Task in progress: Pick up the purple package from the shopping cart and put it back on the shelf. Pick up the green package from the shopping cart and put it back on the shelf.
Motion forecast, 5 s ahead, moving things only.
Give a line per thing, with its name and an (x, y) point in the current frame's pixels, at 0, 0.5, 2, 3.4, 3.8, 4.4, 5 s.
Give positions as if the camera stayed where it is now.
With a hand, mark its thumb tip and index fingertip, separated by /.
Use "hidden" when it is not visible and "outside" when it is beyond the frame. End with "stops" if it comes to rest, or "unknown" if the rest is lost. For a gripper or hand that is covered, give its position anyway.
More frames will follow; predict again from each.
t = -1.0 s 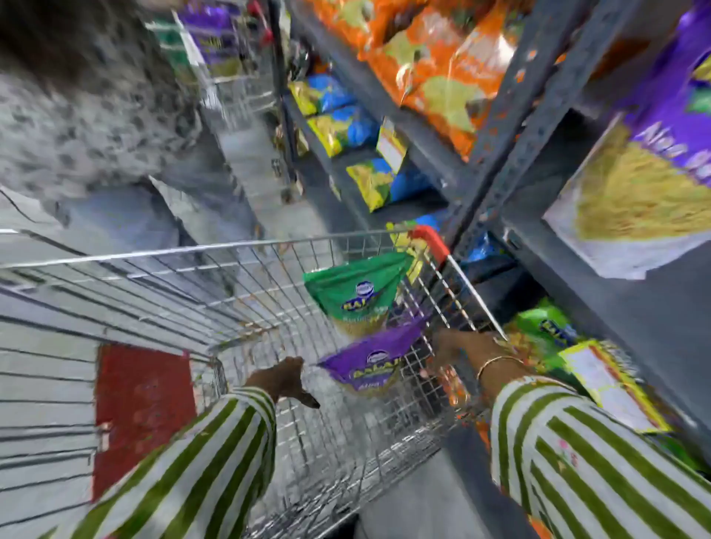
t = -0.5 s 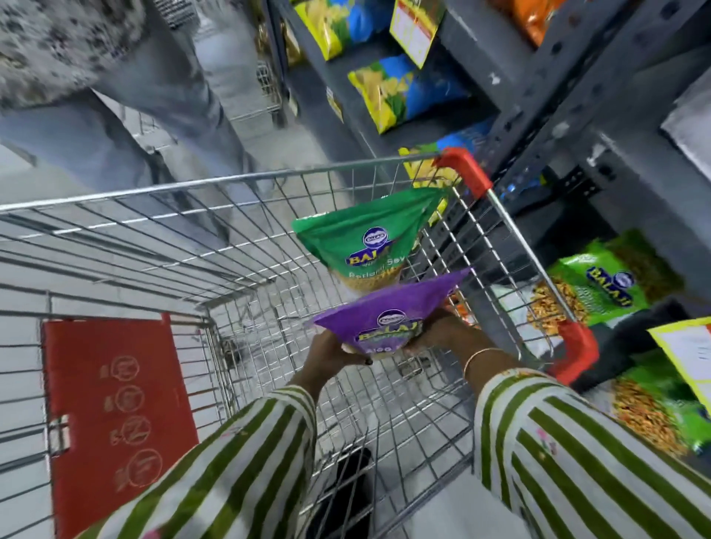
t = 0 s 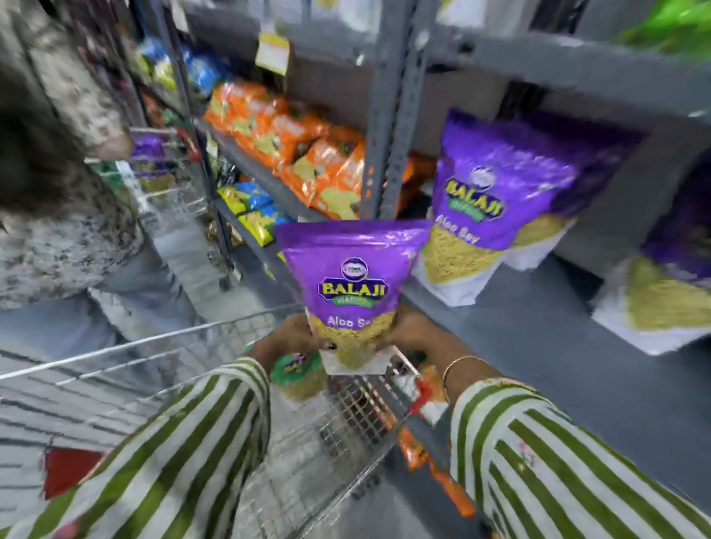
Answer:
purple Balaji Aloo Sev pouch: (351, 296) (566, 259) (702, 316) stops
green Balaji Ratlami Sev pouch: (298, 374) hidden (293, 363) (333, 291) (500, 299) outside outside
left hand: (322, 355)/(326, 330) (495, 314)/(496, 287) (269, 371)/(259, 365) (309, 334)/(306, 305) (447, 350)/(435, 329) outside outside
right hand: (373, 353)/(375, 324) (562, 336)/(568, 299) (340, 350)/(351, 346) (347, 336)/(355, 306) (511, 374)/(520, 336) outside outside

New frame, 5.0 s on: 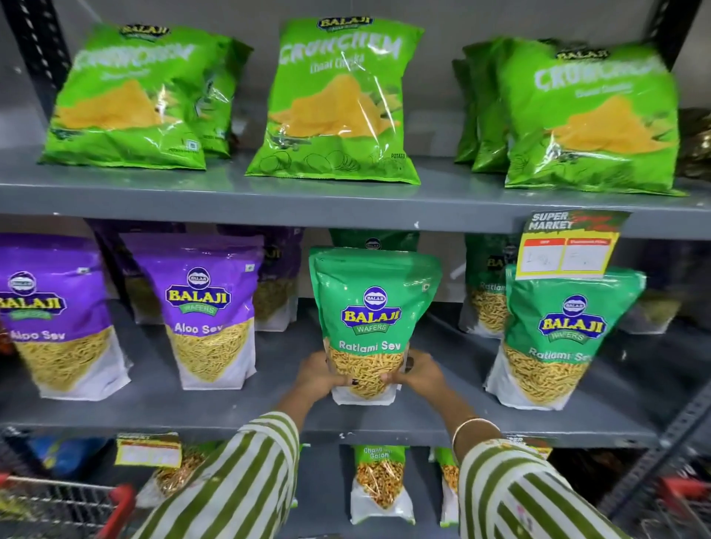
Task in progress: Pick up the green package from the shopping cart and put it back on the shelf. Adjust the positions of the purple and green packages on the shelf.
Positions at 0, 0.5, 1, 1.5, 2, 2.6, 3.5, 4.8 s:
purple Balaji Aloo Sev pouch: (204, 310) (204, 310) (204, 310) (219, 320) (233, 322) (240, 318) (207, 322) (207, 322)
left hand: (351, 382)/(342, 364) (341, 385)/(314, 371) (191, 366)/(165, 338) (207, 377)/(188, 356) (212, 376)/(190, 356) (210, 403)/(197, 384) (353, 388)/(338, 364) (525, 379)/(495, 367)
right hand: (380, 382)/(387, 361) (381, 400)/(405, 414) (223, 354)/(253, 328) (216, 366)/(238, 336) (239, 280)/(263, 269) (251, 396)/(273, 385) (381, 388)/(400, 354) (561, 393)/(566, 373)

